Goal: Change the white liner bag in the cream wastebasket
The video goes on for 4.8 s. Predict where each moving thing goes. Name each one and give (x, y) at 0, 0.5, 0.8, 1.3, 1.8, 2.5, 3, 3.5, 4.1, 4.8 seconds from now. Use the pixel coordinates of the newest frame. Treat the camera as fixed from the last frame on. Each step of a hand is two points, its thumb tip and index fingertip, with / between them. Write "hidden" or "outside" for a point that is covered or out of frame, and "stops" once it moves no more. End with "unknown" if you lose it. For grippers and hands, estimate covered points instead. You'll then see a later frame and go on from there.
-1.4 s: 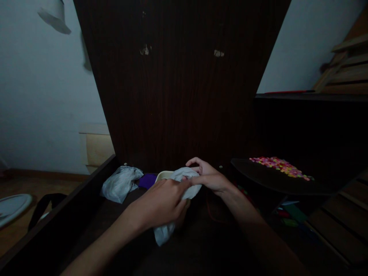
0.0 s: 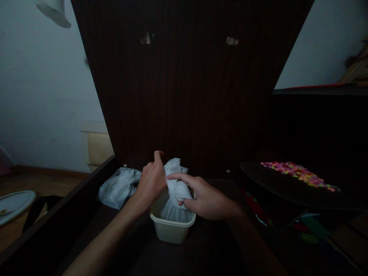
left hand: (169, 174)/(164, 156) (176, 171)/(169, 162) (181, 172)/(167, 174) (184, 175)/(183, 169) (180, 180)/(184, 177) (180, 185)/(187, 185) (179, 183)/(183, 181) (177, 178)/(180, 178) (178, 181)/(179, 169) (175, 183)/(185, 175)
right hand: (181, 204)/(166, 178) (184, 199)/(171, 169) (188, 196)/(176, 166) (186, 193)/(179, 175) (186, 190)/(182, 176) (185, 191)/(180, 174) (185, 190)/(177, 174) (191, 179)/(185, 171) (188, 180)/(186, 167) (190, 187)/(184, 172)

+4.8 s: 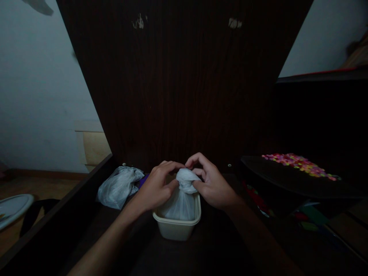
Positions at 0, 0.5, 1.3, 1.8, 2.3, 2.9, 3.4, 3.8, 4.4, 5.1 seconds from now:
left hand: (178, 180)/(188, 172) (180, 186)/(189, 177) (180, 180)/(184, 184) (179, 180)/(182, 175) (177, 177)/(182, 173) (177, 177)/(184, 173) (181, 179)/(185, 172) (187, 190)/(188, 169) (185, 175)/(178, 155) (176, 176)/(184, 181)
right hand: (194, 184)/(187, 169) (192, 186)/(188, 172) (189, 180)/(187, 172) (192, 180)/(184, 165) (193, 182)/(184, 180) (189, 186)/(187, 171) (190, 181)/(188, 168) (189, 176)/(191, 168) (180, 181)/(183, 174) (194, 182)/(191, 186)

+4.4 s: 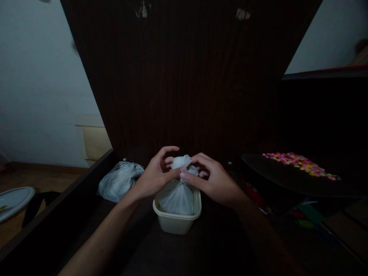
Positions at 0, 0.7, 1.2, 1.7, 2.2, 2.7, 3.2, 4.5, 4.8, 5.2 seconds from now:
white plastic liner bag: (178, 190) (179, 194) (183, 195) (183, 194) (182, 194) (184, 193) (183, 192) (182, 189) (186, 189) (182, 187)
left hand: (187, 170)/(180, 151) (177, 171)/(185, 177) (188, 181)/(196, 179) (190, 186)/(185, 190) (189, 177)/(184, 185) (186, 181)/(187, 183) (186, 178)/(184, 185) (189, 175)/(184, 180) (184, 185)/(184, 184) (187, 174)/(186, 178)
right hand: (181, 176)/(184, 170) (196, 178)/(193, 181) (198, 171)/(190, 177) (199, 168)/(193, 170) (193, 176)/(187, 176) (196, 169)/(192, 167) (199, 161)/(195, 161) (192, 171)/(190, 155) (201, 166)/(196, 152) (190, 169)/(196, 146)

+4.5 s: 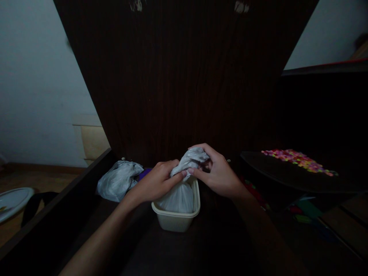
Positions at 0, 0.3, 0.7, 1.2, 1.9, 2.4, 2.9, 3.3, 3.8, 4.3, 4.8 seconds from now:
white plastic liner bag: (181, 187) (184, 188) (181, 186) (183, 186) (183, 187) (182, 187) (184, 189) (183, 189) (187, 181) (183, 184) (170, 183)
left hand: (187, 173)/(183, 178) (182, 183)/(183, 182) (186, 173)/(184, 176) (184, 179)/(182, 182) (187, 180)/(184, 187) (190, 176)/(188, 184) (191, 182)/(182, 193) (192, 178)/(195, 168) (191, 187)/(192, 190) (194, 175)/(191, 170) (172, 146)/(173, 152)
right hand: (191, 170)/(189, 153) (199, 164)/(194, 150) (189, 168)/(194, 144) (203, 154)/(205, 138) (203, 164)/(192, 157) (201, 161)/(196, 154) (206, 155)/(206, 149) (197, 158)/(198, 155) (209, 147)/(211, 146) (204, 158)/(201, 145) (181, 177)/(178, 174)

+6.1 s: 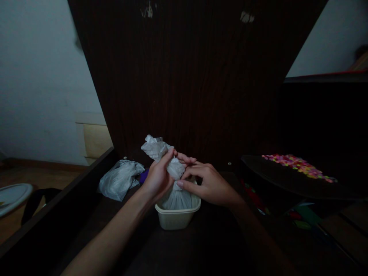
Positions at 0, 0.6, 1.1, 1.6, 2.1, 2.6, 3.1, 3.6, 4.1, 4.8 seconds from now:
white plastic liner bag: (175, 181) (182, 175) (183, 172) (186, 169) (189, 169) (190, 176) (188, 178) (187, 177) (181, 183) (178, 185)
left hand: (176, 144)/(181, 156) (197, 170)/(199, 171) (193, 175)/(196, 182) (192, 186)/(192, 183) (191, 180)/(194, 178) (193, 190)/(192, 180) (187, 184)/(185, 190) (195, 180)/(191, 176) (191, 174)/(188, 175) (187, 165)/(183, 152)
right hand: (178, 183)/(181, 186) (191, 162)/(191, 166) (204, 147)/(202, 156) (182, 167)/(185, 170) (196, 154)/(198, 162) (204, 150)/(202, 151) (215, 144)/(213, 145) (209, 140)/(208, 140) (206, 153)/(204, 135) (183, 156)/(187, 161)

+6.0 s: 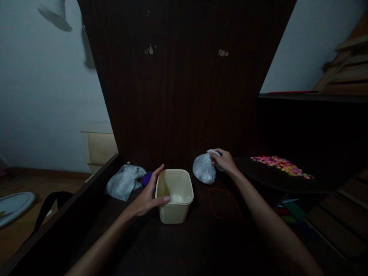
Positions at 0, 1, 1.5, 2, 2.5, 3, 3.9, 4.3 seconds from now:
white plastic liner bag: (205, 168) (203, 171) (201, 179) (196, 177) (197, 181) (201, 179) stops
left hand: (170, 198)/(163, 167) (170, 220)/(163, 181) (171, 223)/(166, 185) (171, 223)/(165, 186) (172, 224)/(166, 187) (168, 229)/(167, 189) (150, 179)/(148, 176) (150, 181)/(146, 175)
right hand: (209, 153)/(208, 152) (210, 163)/(206, 159) (200, 174)/(204, 164) (195, 181)/(200, 167) (198, 179)/(203, 168) (198, 179)/(204, 168) (181, 165)/(176, 163) (179, 163)/(175, 165)

